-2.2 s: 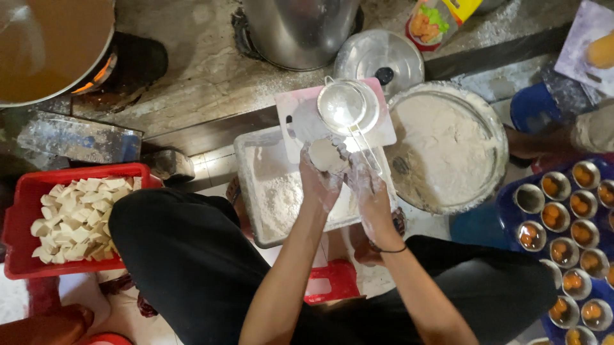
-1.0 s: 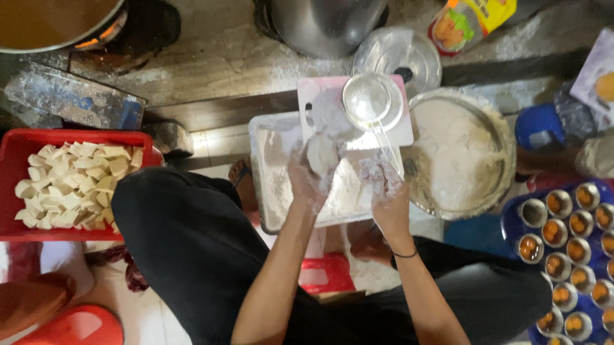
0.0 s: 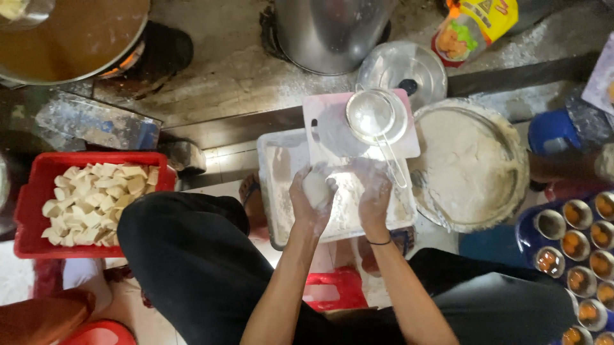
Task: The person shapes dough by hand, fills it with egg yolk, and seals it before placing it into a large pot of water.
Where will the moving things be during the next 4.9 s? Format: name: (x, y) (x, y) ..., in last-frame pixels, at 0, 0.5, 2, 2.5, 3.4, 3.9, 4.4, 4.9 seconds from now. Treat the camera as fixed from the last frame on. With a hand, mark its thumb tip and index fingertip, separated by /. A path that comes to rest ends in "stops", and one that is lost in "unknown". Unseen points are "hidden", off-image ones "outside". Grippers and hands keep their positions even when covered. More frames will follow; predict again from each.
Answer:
white dough piece: (316, 187) (303, 186) (346, 185) (330, 181) (348, 186) (354, 180) (349, 185) (339, 172)
left hand: (304, 167)/(314, 166) (287, 170)/(301, 164) (339, 155)/(347, 157) (308, 165)/(319, 163) (343, 169)/(355, 173) (334, 154)/(353, 152) (338, 154)/(356, 150) (320, 156)/(337, 154)
right hand: (377, 176)/(363, 171) (331, 209)/(331, 199) (366, 183)/(371, 168) (342, 166)/(359, 152) (350, 200)/(340, 173) (360, 193)/(353, 162) (360, 192)/(351, 165) (364, 206)/(359, 195)

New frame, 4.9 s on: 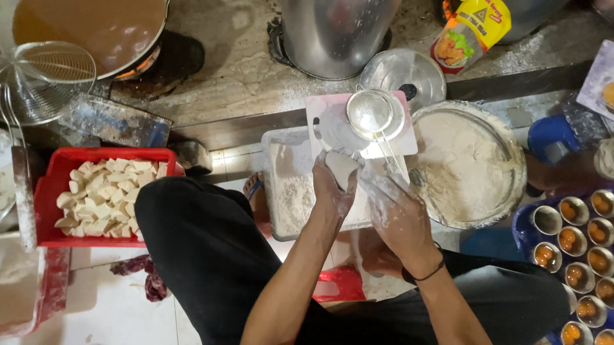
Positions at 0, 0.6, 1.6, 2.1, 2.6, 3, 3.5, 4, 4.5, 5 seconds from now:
white dough piece: (341, 168) (360, 147) (403, 155) (377, 164) (403, 170) (412, 177) (405, 182) (411, 187) (411, 190) (429, 195)
small metal yolk cup: (573, 210) (573, 210) (573, 210) (573, 210) (573, 210) (573, 210) (568, 205) (564, 216) (538, 222) (538, 222)
small metal yolk cup: hidden hidden hidden hidden hidden hidden hidden hidden (579, 220) (559, 183)
left hand: (323, 152)/(338, 150) (349, 124)/(368, 124) (383, 124)/(375, 128) (362, 146)/(374, 150) (425, 170)/(407, 152) (405, 159)/(412, 164) (398, 166)/(407, 169) (405, 171)/(412, 174) (406, 174)/(414, 176) (422, 178)/(427, 177)
right hand: (363, 194)/(357, 183) (360, 196)/(366, 188) (389, 183)/(396, 173) (408, 163)/(411, 151) (512, 232)/(523, 224) (539, 226)/(559, 201) (549, 223)/(565, 201) (547, 233)/(555, 201) (557, 233)/(579, 208) (517, 217)/(544, 158)

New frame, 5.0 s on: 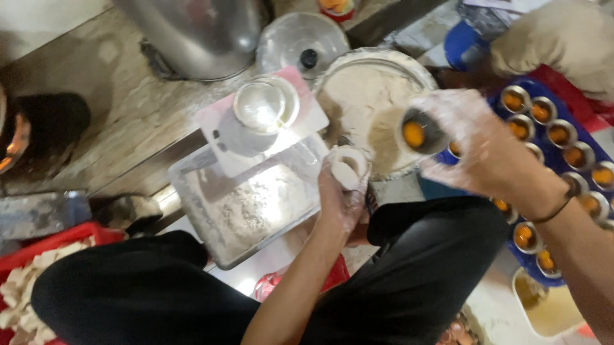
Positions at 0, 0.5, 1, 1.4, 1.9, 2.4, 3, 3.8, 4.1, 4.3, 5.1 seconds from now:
white dough piece: (349, 167) (336, 174) (362, 171) (335, 176) (268, 187) (237, 193) (226, 200) (220, 199) (224, 199) (241, 193) (250, 196)
small metal yolk cup: (423, 131) (349, 147) (394, 116) (493, 94) (490, 118) stops
left hand: (336, 153)/(340, 149) (320, 154)/(327, 150) (353, 152)/(358, 144) (359, 175)/(350, 155) (250, 173)/(259, 171) (234, 180)/(244, 176) (226, 178)/(242, 171) (196, 190)/(208, 182) (196, 199)/(215, 187) (218, 195)/(232, 183) (241, 186)/(256, 178)
right hand: (418, 167)/(414, 101) (374, 182)/(335, 130) (410, 134)/(402, 80) (468, 108)/(496, 85) (371, 140)/(376, 122) (236, 203)/(226, 188) (205, 211)/(201, 188) (214, 196)/(212, 187) (279, 219)/(281, 217) (275, 197)/(282, 202) (239, 201)/(240, 196)

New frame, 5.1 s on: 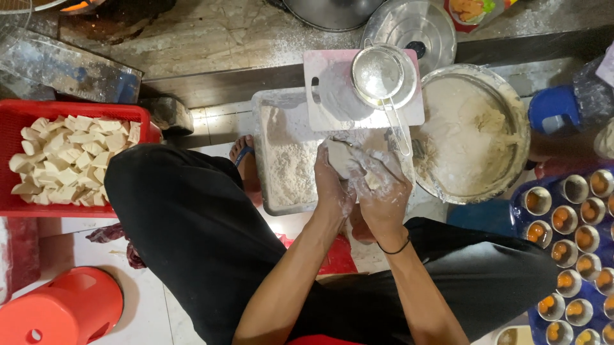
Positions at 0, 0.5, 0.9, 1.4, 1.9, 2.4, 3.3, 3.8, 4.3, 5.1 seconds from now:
white dough piece: (345, 159) (342, 157) (324, 145) (339, 140) (364, 76) outside outside hidden hidden hidden
small metal strainer: (378, 73) (378, 73) (378, 73) (378, 73) (365, 76) outside outside outside (386, 70) (386, 70)
metal spoon: (417, 149) (417, 149) (417, 149) (417, 149) (417, 149) (417, 149) (417, 149) (417, 149) (417, 149) (434, 162)
left hand: (329, 144)/(343, 143) (329, 142)/(339, 141) (314, 131)/(326, 135) (331, 118)/(340, 118) (361, 57)/(357, 64) (319, 71)/(312, 53) (340, 86)/(334, 68) (310, 97)/(315, 97) (313, 165)/(305, 166) (319, 184)/(309, 177)
right hand: (351, 160)/(354, 156) (330, 151)/(339, 146) (305, 136)/(314, 135) (412, 132)/(410, 130) (383, 147)/(389, 138) outside outside (432, 62)/(447, 47) (460, 153)/(471, 146) (446, 171)/(448, 176)

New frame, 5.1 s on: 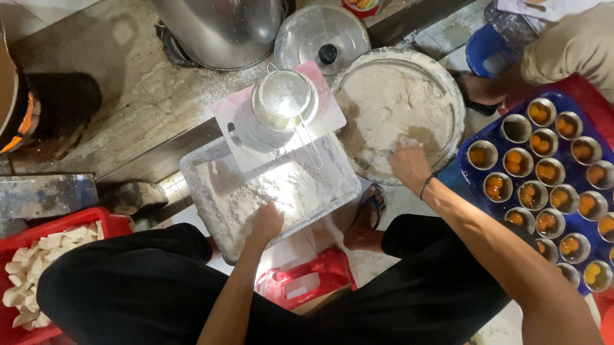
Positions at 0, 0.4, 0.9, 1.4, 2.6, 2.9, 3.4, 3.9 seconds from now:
white dough piece: hidden hidden (375, 138) (368, 140) (239, 187) (261, 187) (272, 200) (279, 191)
metal spoon: (376, 155) (383, 161) (385, 141) (385, 126) (345, 161) stops
left hand: (284, 213)/(274, 210) (303, 209)/(282, 191) (354, 130)/(352, 131) (350, 115)/(373, 108) (221, 178)/(236, 169) (250, 176)/(263, 171) (257, 179)/(267, 178) (254, 174)/(270, 174)
right hand: (390, 159)/(395, 164) (393, 177)/(399, 179) (419, 148)/(417, 138) (420, 140)/(418, 138) (286, 210)/(285, 197) (269, 173)/(260, 154) (309, 174)/(307, 161) (295, 158)/(301, 145)

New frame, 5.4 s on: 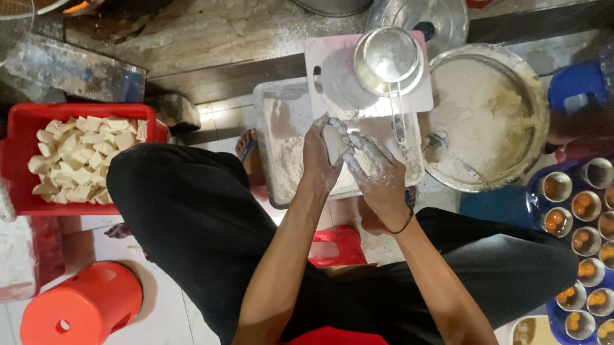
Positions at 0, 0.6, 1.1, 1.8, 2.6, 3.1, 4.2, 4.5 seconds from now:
white dough piece: (333, 143) (359, 133) (359, 140) (359, 140) (390, 118) (412, 98) (417, 132) (431, 139)
left hand: (323, 119)/(336, 127) (346, 106)/(358, 106) (333, 109)/(357, 102) (348, 107)/(373, 102) (371, 59)/(397, 55) (446, 130)/(395, 61) (394, 106)/(409, 99) (423, 118)/(438, 117)
right hand: (346, 156)/(350, 137) (368, 143)/(360, 119) (368, 139)/(361, 112) (361, 145)/(361, 123) (388, 150)/(389, 164) (404, 138)/(401, 144) (452, 150)/(460, 130) (491, 150)/(499, 148)

